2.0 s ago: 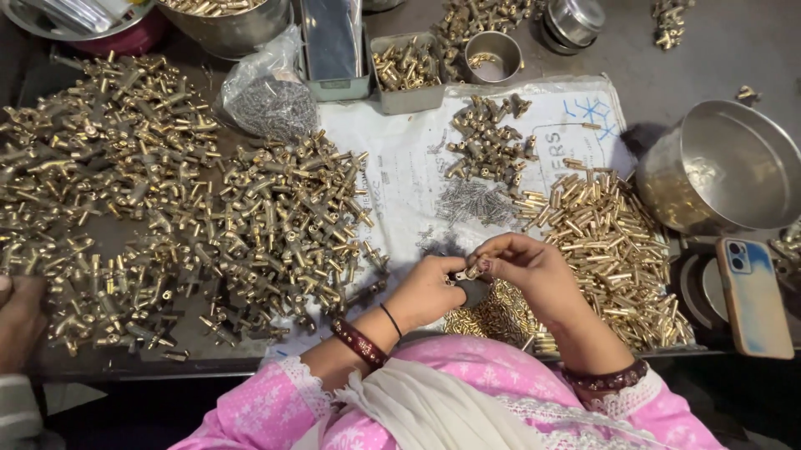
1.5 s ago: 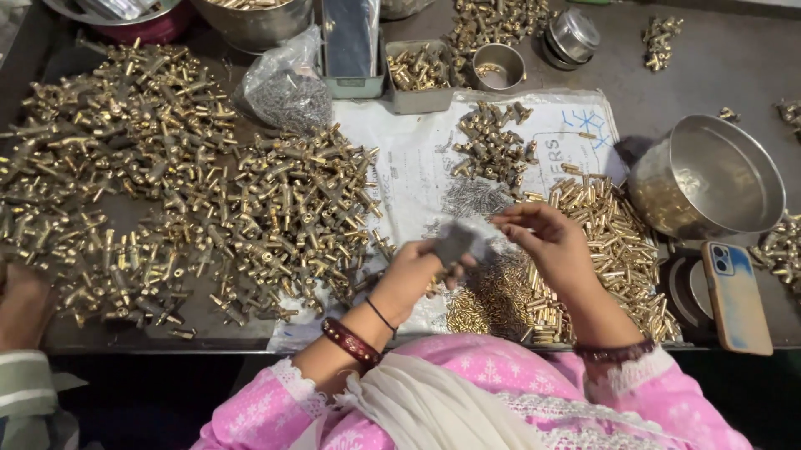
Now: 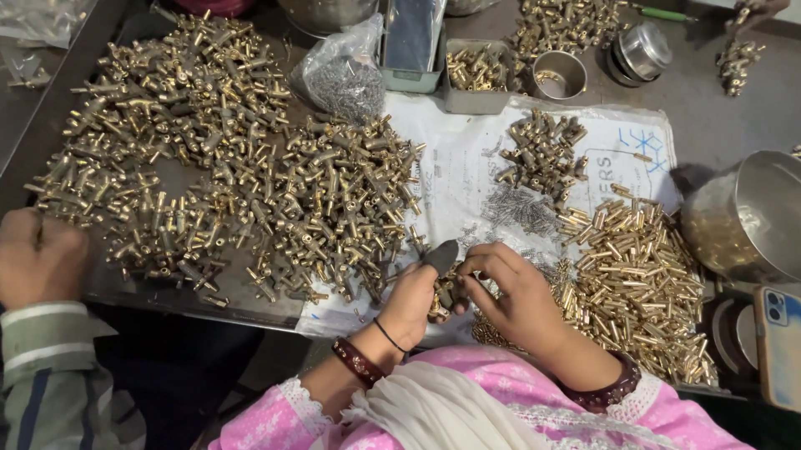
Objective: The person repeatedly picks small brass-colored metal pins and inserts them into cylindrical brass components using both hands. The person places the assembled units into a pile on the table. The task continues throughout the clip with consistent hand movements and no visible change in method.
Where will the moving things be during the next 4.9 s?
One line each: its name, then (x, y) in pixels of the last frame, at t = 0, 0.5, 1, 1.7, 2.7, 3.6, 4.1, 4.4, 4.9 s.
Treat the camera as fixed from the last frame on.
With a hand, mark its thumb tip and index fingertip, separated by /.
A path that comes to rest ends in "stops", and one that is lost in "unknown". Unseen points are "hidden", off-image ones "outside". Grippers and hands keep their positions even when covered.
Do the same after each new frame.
handful of brass valve bodies: (446, 295) (406, 219) hidden hidden hidden hidden hidden hidden hidden
handful of brass valve bodies: hidden hidden hidden (459, 265) (467, 267) (473, 266) (477, 274) (473, 291) (461, 277)
brass pin: hidden hidden hidden hidden hidden (571, 210) (496, 265) hidden hidden
left hand: (439, 258)/(459, 264) (418, 220)/(413, 199) (402, 198)/(389, 147) (471, 271)/(479, 256) (465, 285)/(475, 261) (478, 279)/(489, 263) (475, 295)/(490, 280) (482, 277)/(492, 284) (468, 261)/(475, 277)
right hand: (467, 283)/(468, 268) (479, 280)/(483, 267) (495, 286)/(496, 274) (567, 202)/(569, 196) (503, 257)/(496, 242) (574, 213)/(575, 205) (506, 265)/(499, 255) (504, 277)/(495, 260) (524, 239)/(523, 234)

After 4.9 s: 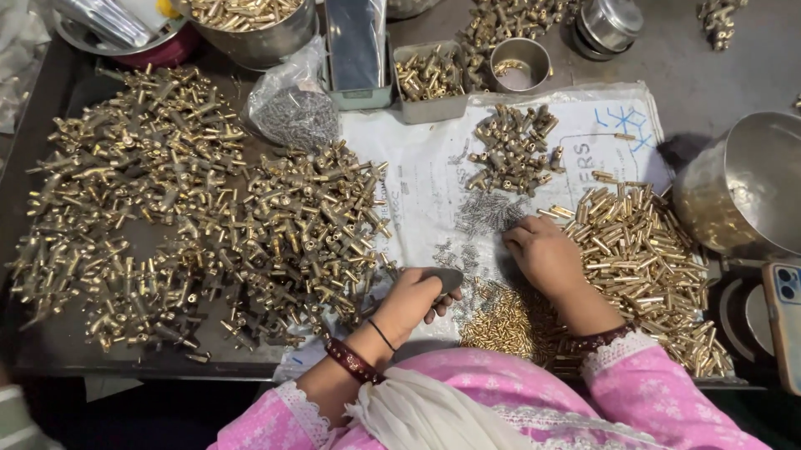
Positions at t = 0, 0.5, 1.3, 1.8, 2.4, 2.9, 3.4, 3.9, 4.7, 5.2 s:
handful of brass valve bodies: (443, 296) (444, 293) (443, 296) (447, 271) (446, 278) stops
single brass valve body: hidden hidden (542, 181) (513, 217) hidden hidden hidden hidden hidden hidden
left hand: (448, 279)/(457, 293) (434, 271)/(454, 282) (446, 272)/(454, 286) (453, 273)/(465, 247) (459, 288)/(470, 278) (452, 294)/(467, 286) (457, 302)/(469, 294) (459, 305)/(466, 299) (464, 298)/(475, 294) (448, 296)/(472, 290)
right hand: (507, 244)/(507, 239) (464, 289)/(463, 277) (540, 193)/(543, 181) (541, 214)/(535, 203) (500, 283)/(499, 268) (497, 278)/(502, 266) (501, 268)/(501, 252) (476, 286)/(470, 275) (569, 217)/(571, 204) (543, 250)/(542, 229)

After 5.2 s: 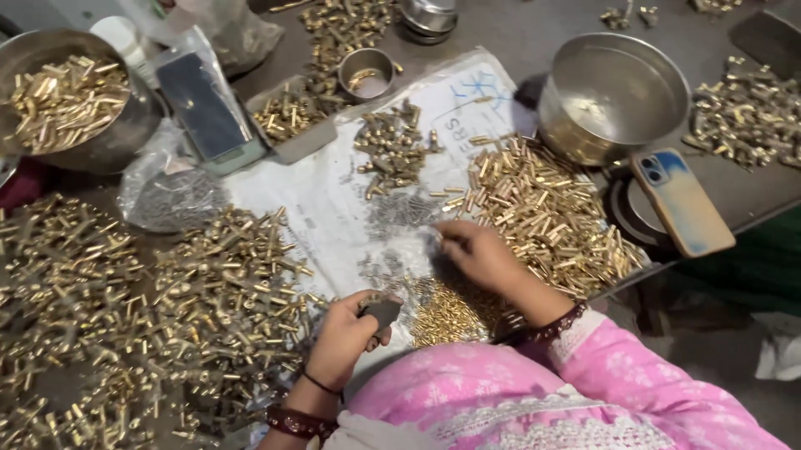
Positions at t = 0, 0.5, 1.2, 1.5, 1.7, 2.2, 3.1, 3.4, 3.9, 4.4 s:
handful of brass valve bodies: (374, 304) (419, 284) (400, 310) (394, 314) (395, 316) (383, 302) (406, 332) (399, 334) (335, 289) hidden
brass pin: (437, 234) (432, 273) hidden hidden hidden hidden hidden hidden hidden hidden
left hand: (377, 319)/(398, 303) (429, 304)/(444, 283) (399, 276)/(419, 298) (389, 273)/(414, 301) (393, 280)/(417, 303) (374, 264)/(401, 286) (389, 291)/(415, 304) (387, 300)/(409, 302) (346, 291)/(344, 273) (241, 291)/(201, 254)
right hand: (449, 237)/(441, 219) (448, 262)/(438, 251) (482, 222)/(476, 211) (476, 248)/(471, 238) (481, 235)/(479, 227) (475, 241)/(478, 222) (425, 327)/(423, 312) (412, 322)/(410, 307) (425, 330)/(428, 317) (435, 339)/(435, 325)

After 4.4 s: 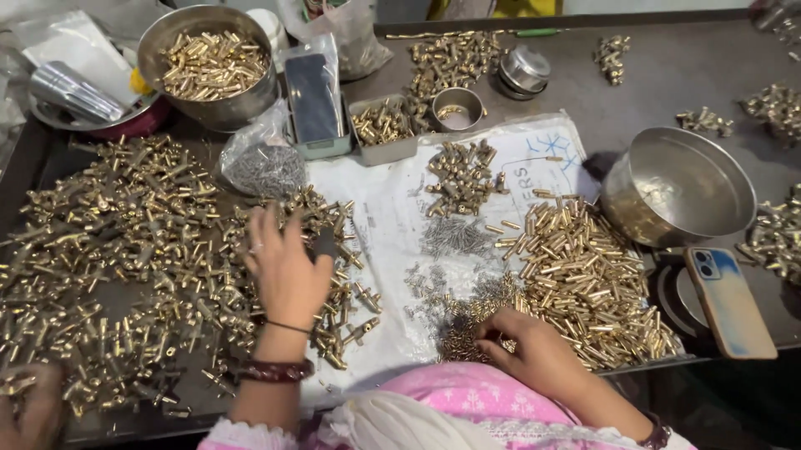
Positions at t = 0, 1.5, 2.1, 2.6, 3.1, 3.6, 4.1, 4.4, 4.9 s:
handful of brass valve bodies: hidden (421, 300) (452, 323) (469, 312) (477, 312) (463, 285) (456, 287) (464, 293) (459, 312)
brass pin: hidden hidden hidden hidden hidden hidden (515, 221) (472, 280) hidden
left hand: (320, 255)/(297, 214) (430, 307)/(433, 279) (463, 328)/(489, 302) (474, 333)/(492, 317) (488, 333)/(497, 321) (466, 308)/(487, 282) (457, 304)/(478, 288) (460, 317)/(478, 294) (463, 301)/(477, 303)
right hand: (481, 349)/(483, 337) (496, 238)/(493, 226) (512, 261)/(503, 247) (500, 322)/(497, 311) (506, 313)/(509, 290) (522, 244)/(522, 232) (518, 229)/(516, 219) (487, 278)/(479, 262) (500, 271)/(497, 250)

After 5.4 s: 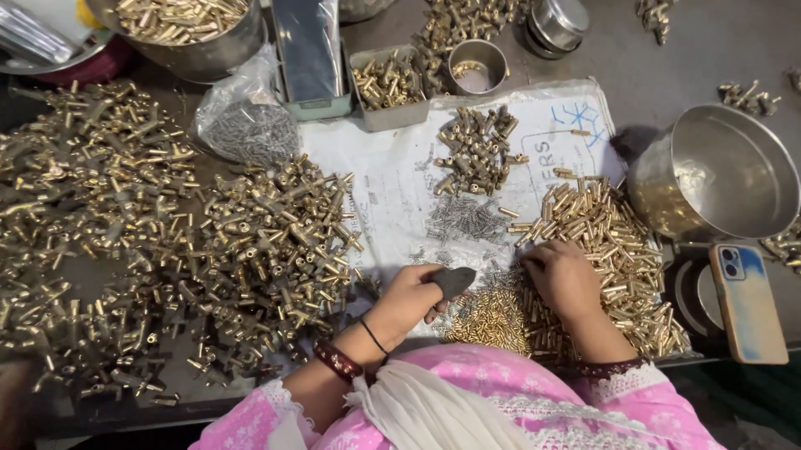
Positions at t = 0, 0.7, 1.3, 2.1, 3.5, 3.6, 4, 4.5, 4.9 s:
handful of brass valve bodies: (444, 297) (437, 302) (447, 303) (441, 283) (442, 280) (449, 279) (442, 292) (455, 287) (454, 300)
left hand: (446, 286)/(460, 286) (438, 259)/(453, 305) (440, 279)/(462, 285) (441, 258)/(457, 251) (450, 298)/(462, 280) (449, 299)/(467, 280) (456, 308)/(468, 294) (455, 307)/(469, 293) (459, 321)/(475, 301)
right hand: (530, 266)/(529, 253) (519, 262)/(518, 250) (464, 297)/(464, 285) (505, 223)/(506, 208) (458, 275)/(456, 269) (478, 247)/(473, 245) (517, 222)/(521, 210) (487, 279)/(472, 268) (484, 293)/(473, 281)

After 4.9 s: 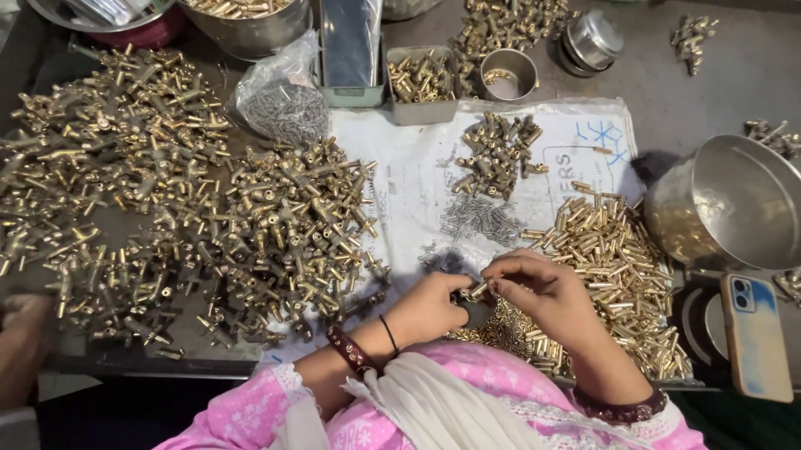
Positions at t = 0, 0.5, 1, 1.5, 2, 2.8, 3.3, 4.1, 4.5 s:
handful of brass valve bodies: (467, 294) (474, 307) (476, 307) (437, 290) (410, 304) (430, 302) (432, 317) hidden hidden
left hand: (470, 314)/(487, 297) (466, 328)/(488, 316) (472, 329)/(488, 320) (448, 268)/(459, 286) (404, 267)/(429, 298) (421, 275)/(439, 285) (440, 290)/(454, 297) (340, 212)/(331, 177) (339, 223)/(331, 178)
right hand: (499, 287)/(490, 275) (495, 303)/(485, 290) (494, 302)/(486, 290) (521, 262)/(518, 246) (466, 278)/(466, 271) (448, 300)/(452, 287) (450, 312)/(460, 300) (530, 328)/(544, 299) (538, 321)/(557, 296)

